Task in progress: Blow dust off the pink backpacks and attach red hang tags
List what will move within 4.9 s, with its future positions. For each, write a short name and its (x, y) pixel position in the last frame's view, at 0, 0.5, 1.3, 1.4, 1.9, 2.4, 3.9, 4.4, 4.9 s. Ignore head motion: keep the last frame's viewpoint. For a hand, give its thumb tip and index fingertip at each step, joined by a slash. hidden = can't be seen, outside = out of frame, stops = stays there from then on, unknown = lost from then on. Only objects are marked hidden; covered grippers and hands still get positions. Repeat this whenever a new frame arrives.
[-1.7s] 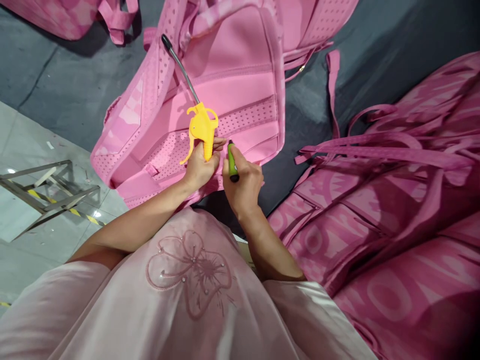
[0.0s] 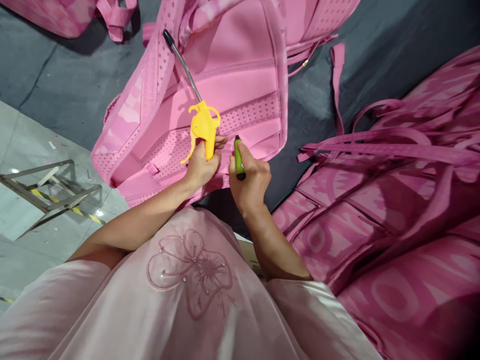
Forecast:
yellow air blow gun: (203, 124) (197, 127) (204, 99) (204, 99) (204, 100) (207, 104) (213, 107) stops
green pen-shaped tool: (239, 159) (254, 176) (242, 164) (245, 162) (243, 161) (242, 163) (235, 163) (240, 160) (233, 162)
pink backpack: (204, 99) (203, 102) (209, 114) (209, 115) (209, 116) (210, 117) stops
left hand: (221, 153)/(225, 141) (217, 147)/(216, 140) (226, 136)/(211, 121) (226, 137)/(214, 122) (226, 137)/(212, 122) (227, 139)/(215, 128) (230, 141)/(217, 127) (230, 141)/(217, 126) (231, 143)/(217, 131)
right hand: (230, 161)/(231, 144) (247, 178)/(254, 161) (233, 161)/(234, 146) (235, 160)/(234, 146) (233, 162)/(232, 149) (233, 163)/(232, 149) (231, 162)/(230, 148) stops

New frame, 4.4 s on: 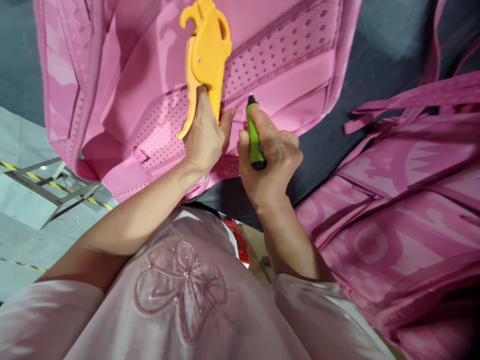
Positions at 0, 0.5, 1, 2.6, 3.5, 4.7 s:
yellow air blow gun: (208, 52) (209, 52) (179, 87) (234, 190) (231, 189) (236, 205)
green pen-shaped tool: (254, 134) (243, 138) (260, 170) (171, 133) (178, 138) (160, 183)
pink backpack: (203, 76) (203, 75) (208, 41) (197, 87) (196, 90) (149, 106)
left hand: (238, 107)/(218, 84) (240, 109)/(219, 92) (228, 127)/(213, 121) (177, 140)/(190, 136) (192, 146)/(191, 138) (180, 196)/(175, 190)
right hand: (238, 137)/(234, 116) (238, 136)/(237, 116) (242, 168)/(251, 144) (221, 190)/(220, 185) (223, 186)/(222, 184) (220, 202)/(222, 204)

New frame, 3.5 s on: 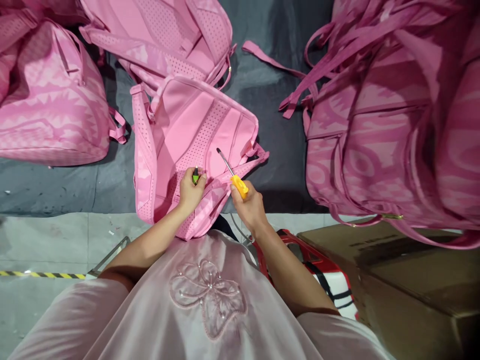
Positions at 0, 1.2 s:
green pen-shaped tool: (196, 175) (198, 198)
pink backpack: (194, 152) (180, 166)
left hand: (204, 175)/(202, 172) (210, 196)/(207, 199)
right hand: (233, 185)/(234, 187) (235, 192)/(240, 197)

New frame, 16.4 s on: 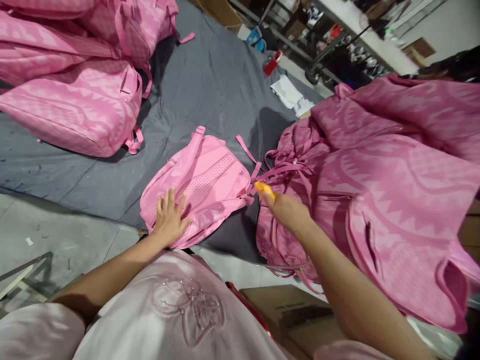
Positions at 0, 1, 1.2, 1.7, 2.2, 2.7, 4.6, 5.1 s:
yellow air blow gun: (263, 190) (265, 204) (271, 206) (223, 247) (211, 228) (217, 228) (197, 246) (206, 243)
pink backpack: (197, 190) (212, 181) (214, 176) (207, 177) (211, 173) (212, 170) (233, 184) (226, 180)
left hand: (190, 219)/(184, 196) (199, 195)/(202, 199) (215, 208)/(210, 193) (166, 176)/(169, 177) (172, 176)/(179, 182) (176, 172)/(187, 179) (206, 224)/(224, 204) unknown
right hand: (245, 205)/(249, 213) (265, 207)/(261, 214) (262, 211)/(261, 218) (221, 254)/(225, 262) (206, 230)/(210, 237) (211, 233)/(215, 239) (195, 244)/(189, 254) (199, 248)/(204, 249)

